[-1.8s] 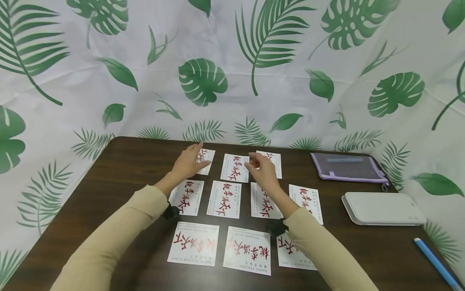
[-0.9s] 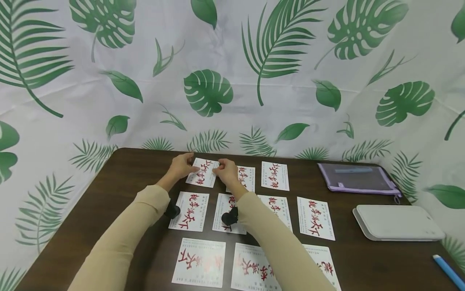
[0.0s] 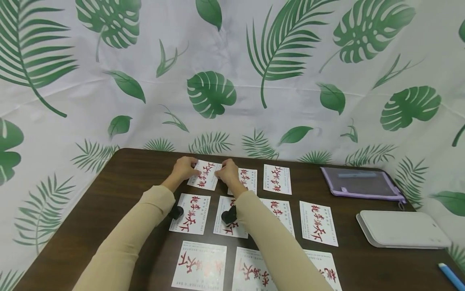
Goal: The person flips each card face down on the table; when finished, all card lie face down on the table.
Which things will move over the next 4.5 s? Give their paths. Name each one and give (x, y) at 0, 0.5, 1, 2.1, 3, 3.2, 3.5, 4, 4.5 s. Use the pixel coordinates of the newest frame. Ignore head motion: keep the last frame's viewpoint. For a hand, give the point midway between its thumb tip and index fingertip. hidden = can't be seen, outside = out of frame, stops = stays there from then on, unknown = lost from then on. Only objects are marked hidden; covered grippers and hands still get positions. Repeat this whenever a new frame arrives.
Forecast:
white card with red calligraphy: (205, 175) (204, 174) (212, 174) (214, 156) (202, 175) stops
left hand: (201, 166) (199, 165) (203, 159) (206, 149) (193, 174) (192, 176) (192, 176) (195, 172) (230, 170)
right hand: (221, 168) (220, 163) (228, 163) (228, 158) (216, 178) (216, 180) (215, 180) (227, 168) (258, 171)

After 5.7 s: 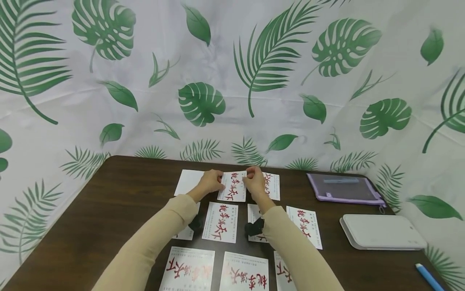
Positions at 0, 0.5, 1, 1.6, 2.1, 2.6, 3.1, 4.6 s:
white card with red calligraphy: (233, 186) (233, 184) (232, 169) (231, 167) (227, 179) (227, 185) stops
left hand: (226, 180) (224, 170) (224, 161) (221, 162) (218, 179) (218, 185) (219, 184) (259, 181)
right hand: (247, 174) (247, 172) (230, 177) (245, 167) (241, 179) (241, 186) (243, 182) (280, 178)

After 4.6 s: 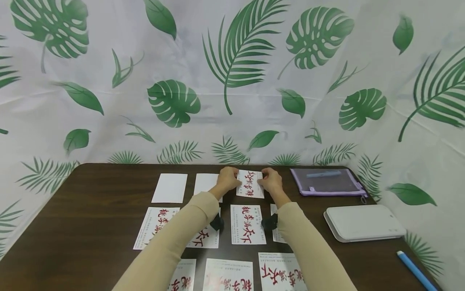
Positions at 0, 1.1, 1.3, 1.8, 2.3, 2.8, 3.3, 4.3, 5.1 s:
white card with red calligraphy: (250, 184) (250, 183) (249, 183) (245, 180) (243, 171) (244, 171) (247, 179) (250, 187) (250, 187)
left hand: (242, 181) (241, 174) (239, 171) (234, 166) (241, 157) (234, 171) (237, 181) (239, 192) (215, 184)
right hand: (263, 176) (264, 171) (263, 172) (255, 173) (247, 173) (260, 170) (262, 180) (264, 189) (233, 183)

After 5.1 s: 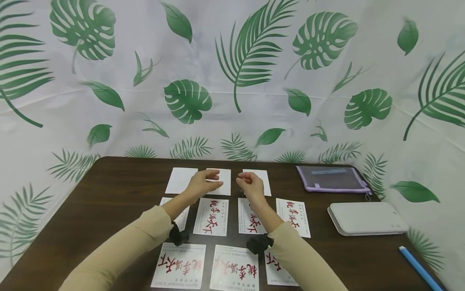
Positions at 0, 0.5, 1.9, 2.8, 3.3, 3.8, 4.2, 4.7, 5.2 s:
white card with red calligraphy: (175, 214) (175, 214) (166, 215) (175, 184) (177, 175) (180, 183) (173, 203) (168, 213) (169, 214)
left hand: (223, 177) (185, 186) (163, 203) (170, 178) (179, 171) (175, 186) (165, 202) (160, 212) (160, 214)
right hand: (241, 177) (206, 189) (190, 203) (181, 192) (188, 183) (199, 181) (193, 202) (189, 212) (189, 213)

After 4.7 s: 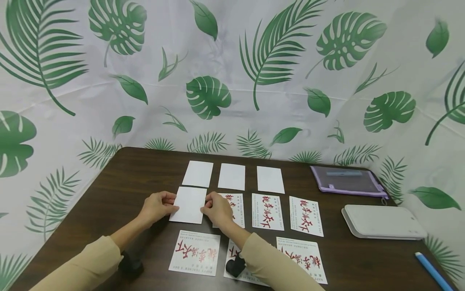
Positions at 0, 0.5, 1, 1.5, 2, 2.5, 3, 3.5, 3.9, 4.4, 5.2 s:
white card with red calligraphy: (231, 210) (231, 210) (231, 210) (231, 210) (231, 214) (230, 213) (230, 213) (232, 204) (232, 192) (231, 174) (229, 195)
left hand: (179, 204) (179, 205) (180, 201) (217, 197) (223, 200) (223, 201) (223, 201) (224, 189) (223, 178) (232, 170) (218, 195)
right hand: (205, 205) (206, 206) (211, 197) (242, 194) (246, 202) (246, 202) (247, 200) (248, 190) (236, 191) (237, 185) (244, 196)

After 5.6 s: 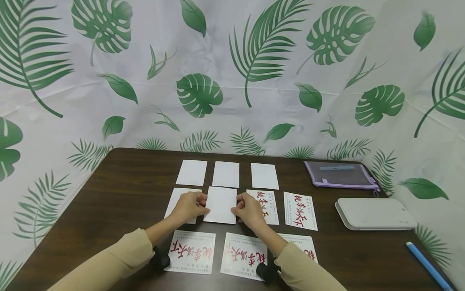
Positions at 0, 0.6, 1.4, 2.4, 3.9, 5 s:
white card with red calligraphy: (265, 206) (265, 206) (265, 206) (264, 207) (261, 200) (259, 186)
left hand: (210, 205) (209, 210) (242, 195) (251, 199) (248, 183) (246, 182)
right hand: (237, 205) (236, 206) (269, 193) (274, 197) (274, 186) (274, 186)

